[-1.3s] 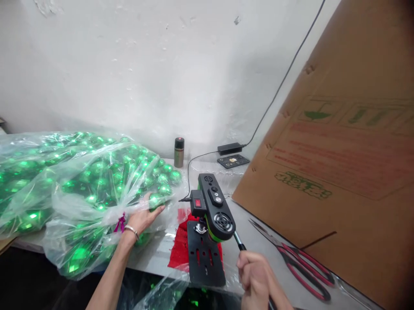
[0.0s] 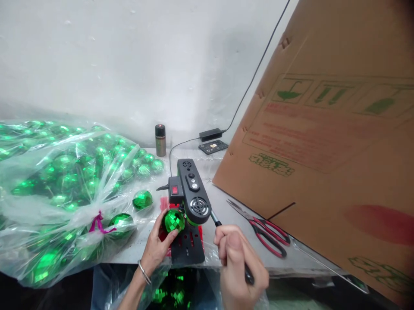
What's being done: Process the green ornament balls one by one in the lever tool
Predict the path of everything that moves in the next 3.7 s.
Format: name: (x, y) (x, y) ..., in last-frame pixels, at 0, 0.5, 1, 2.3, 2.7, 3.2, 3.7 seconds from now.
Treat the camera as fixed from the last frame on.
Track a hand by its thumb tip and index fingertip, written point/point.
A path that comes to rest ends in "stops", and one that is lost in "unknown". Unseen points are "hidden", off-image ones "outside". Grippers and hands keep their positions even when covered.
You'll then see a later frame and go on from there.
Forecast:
green faceted ornament ball: (174, 221) (182, 231) (188, 236) stops
metal press lever with black grip: (233, 247) (234, 245) (235, 246) (229, 253) stops
left hand: (174, 227)/(167, 210) (182, 241)/(173, 219) (188, 248)/(181, 223) (194, 245)/(184, 223) stops
right hand: (229, 232)/(220, 264) (232, 226)/(222, 262) (231, 228)/(223, 260) (230, 244)/(217, 271) (230, 245)/(216, 271) (232, 248)/(216, 272) (228, 251)/(213, 269)

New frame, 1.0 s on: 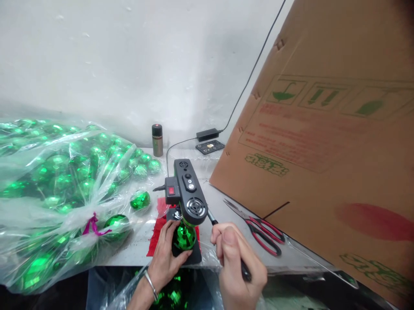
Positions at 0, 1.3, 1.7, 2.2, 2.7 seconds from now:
metal press lever with black grip: (230, 246) (224, 254) stops
right hand: (226, 229)/(219, 261) (226, 244)/(213, 272) (226, 245)/(211, 272) (228, 248)/(212, 273) (224, 251)/(209, 270)

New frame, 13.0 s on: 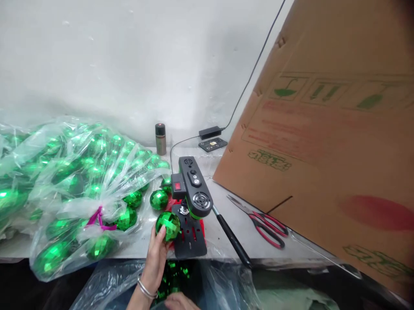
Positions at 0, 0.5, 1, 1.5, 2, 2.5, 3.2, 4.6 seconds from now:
green faceted ornament ball: (168, 226) (183, 228) (190, 231) (191, 231) (192, 232) (193, 232) (193, 232) (179, 278)
metal press lever with black grip: (232, 237) (232, 237) (232, 237) (231, 242) (231, 244) (231, 247) (230, 248) (233, 241)
left hand: (162, 223)/(163, 217) (188, 236)/(172, 217) (194, 239)/(181, 218) (197, 239)/(182, 220) (196, 241)/(183, 220) (195, 241)/(183, 220) (196, 241)/(185, 221) (169, 244)/(175, 233)

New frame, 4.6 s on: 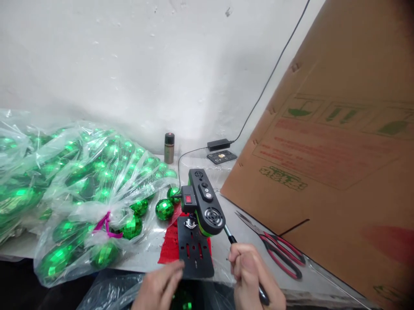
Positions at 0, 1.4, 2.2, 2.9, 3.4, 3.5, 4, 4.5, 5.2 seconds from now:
green faceted ornament ball: (164, 210) (186, 243) (194, 246) (196, 248) (197, 249) (197, 249) (198, 248) (197, 248) (198, 245)
metal press lever with black grip: (246, 264) (247, 262) (248, 262) (244, 268) (244, 273) (244, 274) (242, 273) (243, 273) (232, 273)
left hand: (173, 259)/(179, 247) (189, 250)/(177, 227) (200, 256)/(189, 229) (200, 258)/(191, 230) stops
right hand: (238, 251)/(230, 276) (241, 248)/(234, 273) (242, 247)/(235, 274) (247, 263)/(230, 285) (245, 263)/(228, 284) (245, 264)/(228, 285) (242, 267)/(229, 287) (246, 265)/(229, 288) (235, 275)/(219, 287)

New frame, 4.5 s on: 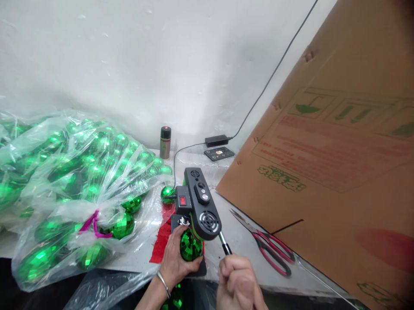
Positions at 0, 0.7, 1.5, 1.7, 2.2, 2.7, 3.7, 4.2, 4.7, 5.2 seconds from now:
green faceted ornament ball: (191, 245) (191, 242) (187, 291) hidden hidden hidden hidden hidden hidden hidden
green faceted ornament ball: (168, 195) (168, 195) (168, 195) (168, 195) (161, 204) (169, 215) (185, 239) (190, 243) (189, 247) (189, 247)
metal press lever with black grip: (237, 279) (226, 277) (239, 271) (240, 272) (245, 272) (247, 269) (248, 269) (249, 270) (243, 273) (239, 276)
left hand: (196, 257)/(187, 228) (196, 256)/(187, 227) (180, 274)/(180, 260) (173, 223)/(171, 207) (164, 196)/(160, 195) unknown
right hand: (241, 272)/(222, 294) (229, 280)/(211, 291) (238, 260)/(226, 288) (237, 259)/(226, 286) (242, 254)/(230, 288) (244, 247)/(234, 282) (241, 251)/(230, 280) (242, 252)/(231, 283) (239, 261)/(226, 288) (238, 271)/(224, 292)

